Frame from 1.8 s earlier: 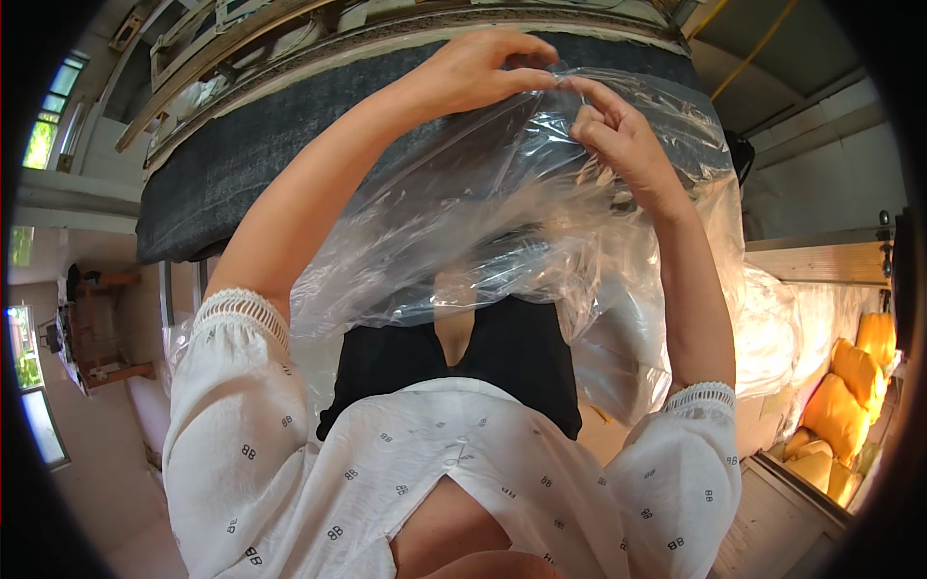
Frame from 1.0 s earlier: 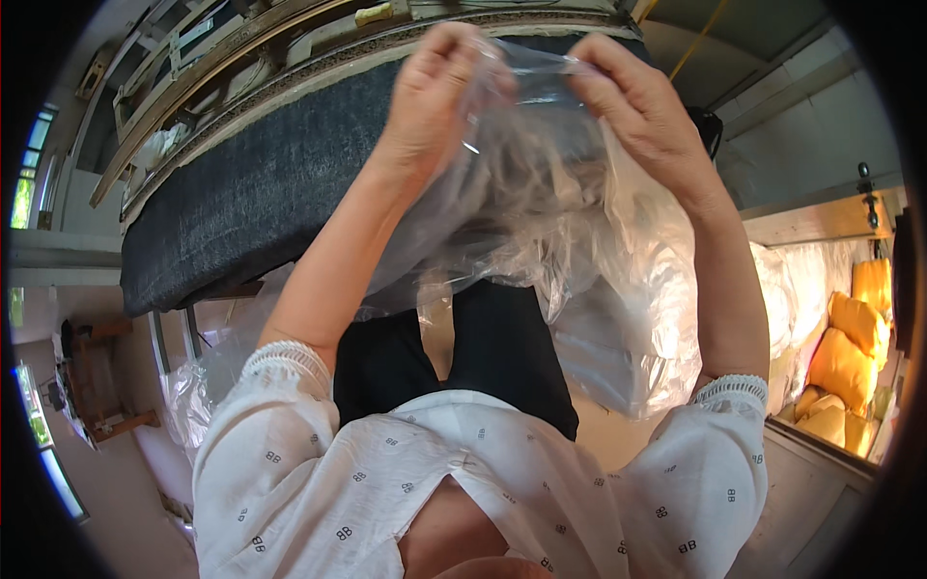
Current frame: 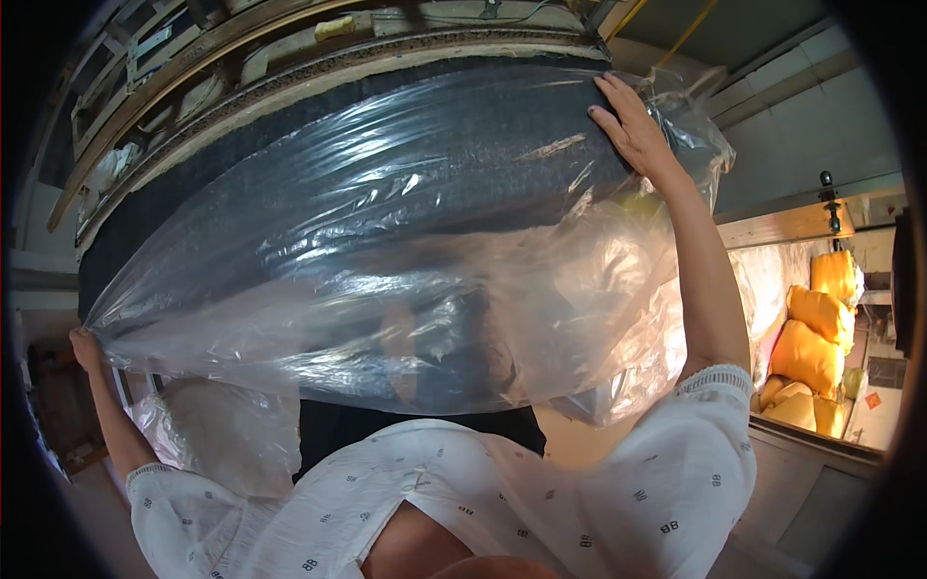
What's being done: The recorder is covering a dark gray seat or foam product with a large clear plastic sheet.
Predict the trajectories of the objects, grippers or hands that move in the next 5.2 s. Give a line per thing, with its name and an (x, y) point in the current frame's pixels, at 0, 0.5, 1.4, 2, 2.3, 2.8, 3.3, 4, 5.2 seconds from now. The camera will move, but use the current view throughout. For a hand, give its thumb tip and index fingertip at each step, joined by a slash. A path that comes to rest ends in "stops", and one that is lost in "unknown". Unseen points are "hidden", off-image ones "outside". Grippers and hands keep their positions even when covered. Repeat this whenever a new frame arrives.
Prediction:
large clear plastic sheet: (420, 246) (337, 264) (214, 253) (272, 293) (331, 322) (369, 250) (355, 271) (279, 275) (261, 228)
left hand: (79, 324)/(77, 329) (82, 270)/(83, 271) (83, 238)/(85, 241) (86, 244)/(88, 248) (91, 234)/(89, 236) (78, 318)/(74, 322) (61, 344)/(62, 345) (43, 383)/(41, 373) (74, 236)/(78, 236)
right hand: (596, 109)/(601, 79) (628, 75)/(627, 83) (106, 263)/(112, 258) (581, 275)/(575, 265) (832, 214)/(832, 198) (637, 127)/(657, 115) (523, 154)/(521, 113) (602, 13)/(593, 9) (617, 33)/(629, 44)

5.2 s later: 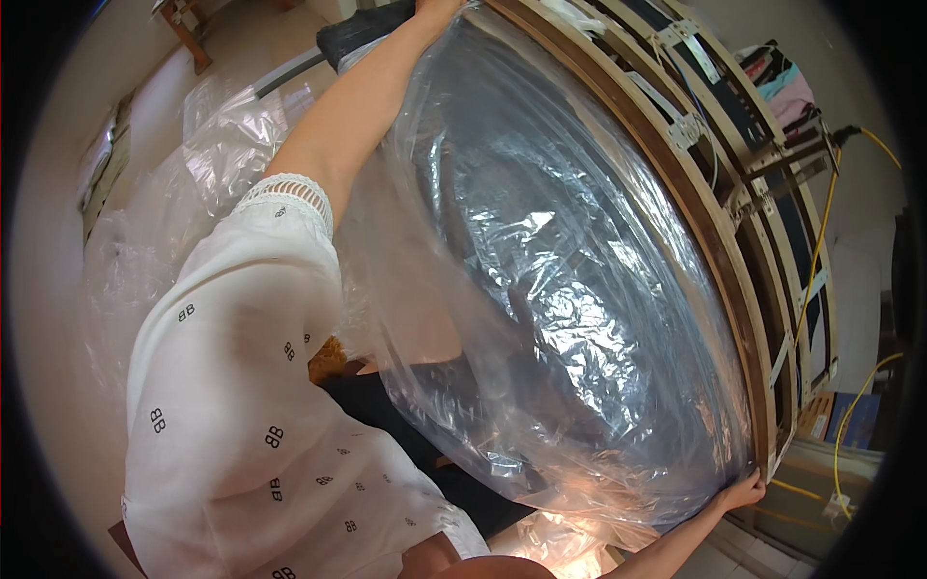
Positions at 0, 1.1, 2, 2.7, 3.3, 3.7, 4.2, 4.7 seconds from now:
large clear plastic sheet: (558, 282) (584, 414) (571, 423) (570, 340) (588, 317) (590, 326) (580, 364) (548, 390)
left hand: outside (623, 257)/(622, 234) (275, 165)/(277, 161) (462, 40)/(456, 38) (526, 28)/(512, 25) (510, 17)/(498, 18) (416, 24)/(413, 3) (507, 473)/(522, 468)
right hand: (760, 470)/(754, 479) (699, 488)/(719, 485) (711, 451)/(726, 440) (750, 431)/(749, 432) (754, 426)/(757, 440) (760, 435)/(754, 445) (727, 451)/(725, 448) (716, 495)/(713, 495)

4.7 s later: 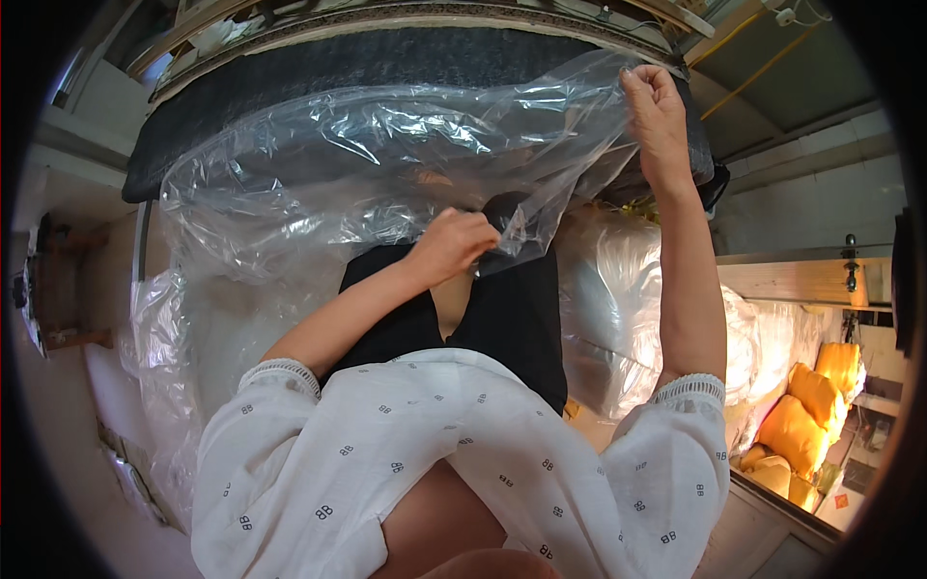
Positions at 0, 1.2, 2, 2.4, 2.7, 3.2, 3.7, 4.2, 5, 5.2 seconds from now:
large clear plastic sheet: (398, 166) (368, 162) (481, 124) (452, 139) (443, 146) (413, 129) (416, 150) (417, 158) stops
small yellow block: outside outside outside outside outside outside outside outside (668, 55) (612, 32)
right hand: (626, 76)/(629, 82) (574, 254)/(563, 249) (673, 112)/(702, 107) (692, 99)/(702, 108) (680, 128)/(693, 125) (695, 111)/(703, 115) outside (492, 1)/outside (673, 54)/(681, 50) (622, 30)/(630, 30)

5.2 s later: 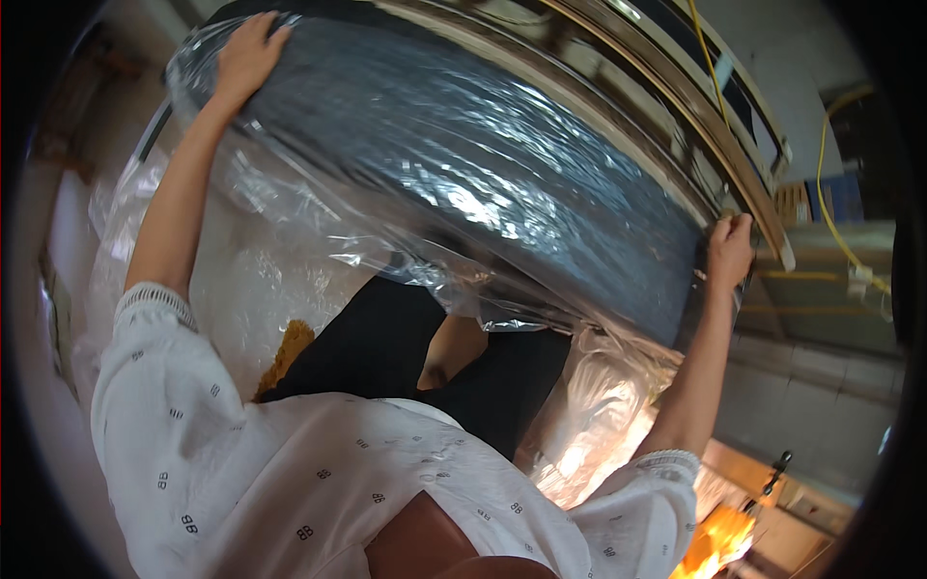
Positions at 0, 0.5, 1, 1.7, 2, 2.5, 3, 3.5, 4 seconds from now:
small yellow block: (724, 220) outside outside (670, 130) (754, 259) (683, 144) (675, 128) (667, 111) (667, 111)
crumpled clear plastic sheet: hidden hidden hidden hidden hidden hidden (624, 458) (587, 405) (575, 432)
left hand: (286, 24)/(276, 7) (300, 22)/(284, 13) (285, 31)/(270, 10) (279, 24)/(268, 7) (266, 22)/(257, 7) (281, 20)/(261, 3) outside outside/(333, 5) (477, 33)/(450, 12)
right hand: (733, 222)/(738, 224) outside outside (663, 138)/(675, 134) (748, 261)/(753, 258) (691, 143)/(686, 143) (666, 337)/(671, 330) (596, 390)/(589, 393) (573, 447)/(570, 441)

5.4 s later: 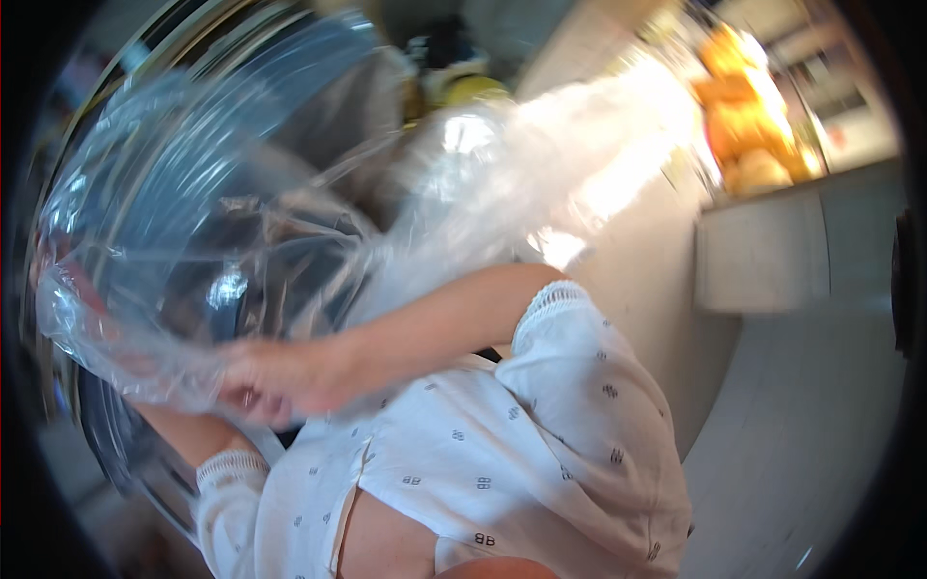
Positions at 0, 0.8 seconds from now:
crumpled clear plastic sheet: (304, 268) (177, 445)
left hand: (170, 129)/(166, 129) (127, 428)/(120, 426)
right hand: (218, 390)/(223, 404) (196, 332)/(156, 323)

